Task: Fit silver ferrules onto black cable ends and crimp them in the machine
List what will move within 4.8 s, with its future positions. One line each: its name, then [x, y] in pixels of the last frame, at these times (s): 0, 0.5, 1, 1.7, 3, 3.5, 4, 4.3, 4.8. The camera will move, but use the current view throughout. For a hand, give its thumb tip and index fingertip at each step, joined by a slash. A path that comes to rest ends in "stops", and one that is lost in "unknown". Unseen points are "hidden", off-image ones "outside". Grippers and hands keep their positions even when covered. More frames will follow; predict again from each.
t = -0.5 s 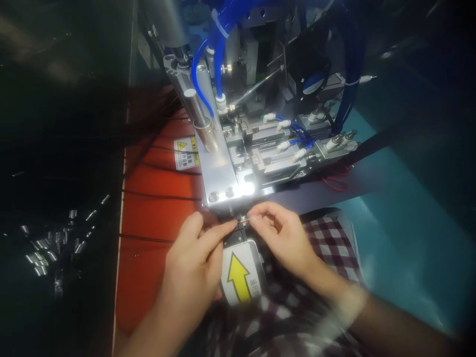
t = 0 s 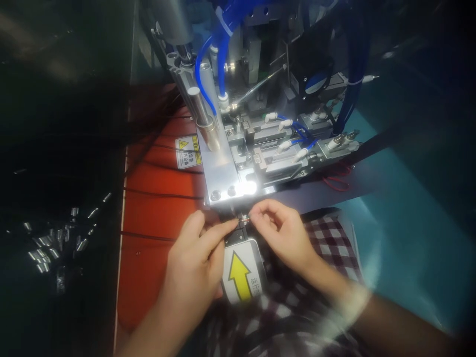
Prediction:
right hand: [251, 217]/[251, 221] [251, 216]/[251, 221] [251, 219]/[253, 222] [254, 219]/[254, 222] [250, 214]/[250, 220] [247, 212]/[252, 224] [248, 211]/[247, 218] [242, 215]/[244, 220] [247, 212]/[248, 220]

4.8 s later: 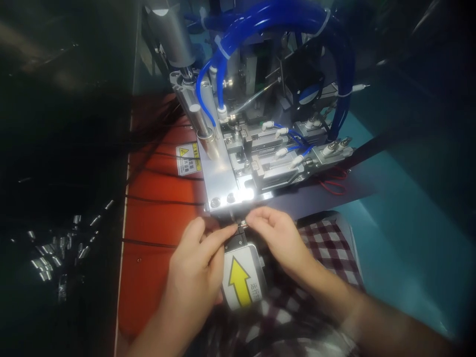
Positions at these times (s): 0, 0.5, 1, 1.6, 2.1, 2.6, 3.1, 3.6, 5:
black cable: [153, 245] [155, 244] [155, 242] [157, 242] [158, 241] [159, 240] [155, 241] [151, 242] [163, 236]
left hand: [218, 240]/[236, 229] [219, 240]/[236, 229] [219, 242]/[234, 229] [219, 243]/[234, 227] [218, 245]/[233, 228] [218, 245]/[233, 227] [217, 245]/[233, 228] [203, 248]/[221, 235] [205, 242]/[217, 235]
right hand: [246, 218]/[247, 226] [245, 217]/[247, 226] [249, 216]/[248, 225] [249, 218]/[250, 225] [249, 221]/[250, 228] [247, 215]/[251, 228] [247, 212]/[251, 230] [250, 214]/[252, 228] [251, 224]/[257, 231]

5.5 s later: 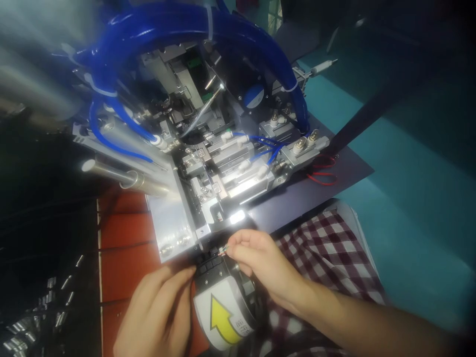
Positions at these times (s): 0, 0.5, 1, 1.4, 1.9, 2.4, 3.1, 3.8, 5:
black cable: [120, 301] [120, 301] [117, 302] [114, 306] [116, 305] [117, 306] [113, 307] [91, 317] [97, 332]
left hand: [184, 281]/[193, 273] [184, 282]/[193, 274] [182, 284]/[193, 275] [181, 286]/[192, 276] [183, 283]/[192, 275] [183, 284]/[193, 275] [183, 284]/[193, 276] [172, 292]/[189, 276] [124, 323]/[153, 299]
right hand: [229, 252]/[230, 256] [228, 252]/[229, 257] [226, 240]/[231, 255] [226, 244]/[231, 257] [233, 236]/[236, 253] [225, 253]/[229, 260] [227, 244]/[229, 258] [233, 239]/[236, 254] [221, 254]/[228, 265]

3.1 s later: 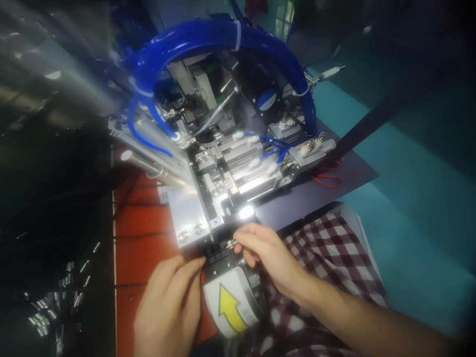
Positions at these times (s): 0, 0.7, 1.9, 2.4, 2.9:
black cable: [134, 286] [114, 294] [117, 309] [118, 305] [113, 313]
left hand: [193, 272]/[203, 265] [183, 278]/[199, 265] [140, 303]/[166, 284] [145, 302]/[170, 281] [141, 305]/[168, 282]
right hand: [236, 236]/[237, 250] [242, 232]/[244, 247] [230, 246]/[236, 256] [231, 253]/[234, 253] [231, 242]/[246, 260]

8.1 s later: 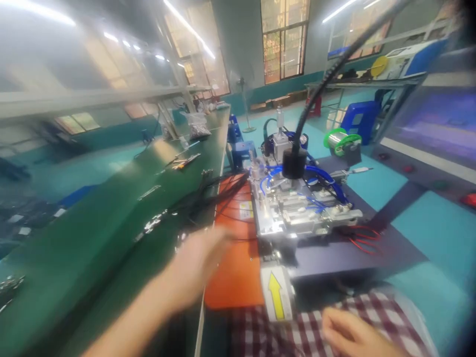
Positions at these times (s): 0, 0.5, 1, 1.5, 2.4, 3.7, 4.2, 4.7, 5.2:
black cable: [234, 239] [221, 273] [230, 284] [232, 280] [230, 278] [230, 274] [230, 272] [231, 273] [231, 278]
left hand: [219, 234]/[215, 240] [263, 293]/[268, 294] [284, 280]/[284, 298] [287, 286]/[287, 295] [282, 283]/[282, 289] [279, 276]/[277, 287] [278, 274]/[276, 288] [281, 279]/[278, 293] [286, 288]/[277, 300]
right hand: [319, 323]/[328, 337] [295, 288]/[295, 296] [295, 288]/[293, 286] [293, 282]/[298, 293] [291, 288]/[295, 303] [285, 286]/[288, 293] [285, 274]/[289, 288] [283, 285]/[288, 293] [287, 282]/[285, 292]

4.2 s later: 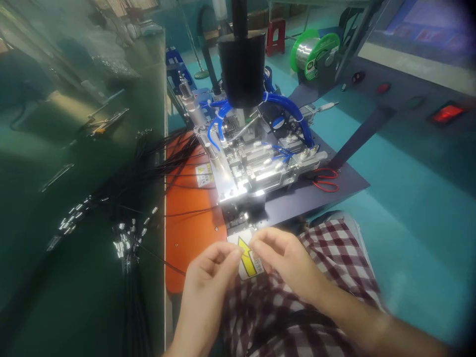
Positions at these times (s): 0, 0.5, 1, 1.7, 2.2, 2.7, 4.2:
left hand: [242, 249]/[242, 262] [247, 253]/[245, 266] [253, 261]/[245, 272] [246, 255]/[243, 266] [244, 252]/[241, 264] [240, 248]/[239, 261] [243, 255]/[243, 265]
right hand: [251, 245]/[256, 259] [250, 258]/[255, 266] [254, 253]/[253, 264] [254, 252]/[251, 251] [248, 248]/[254, 262] [248, 253]/[248, 259] [249, 257]/[251, 263]

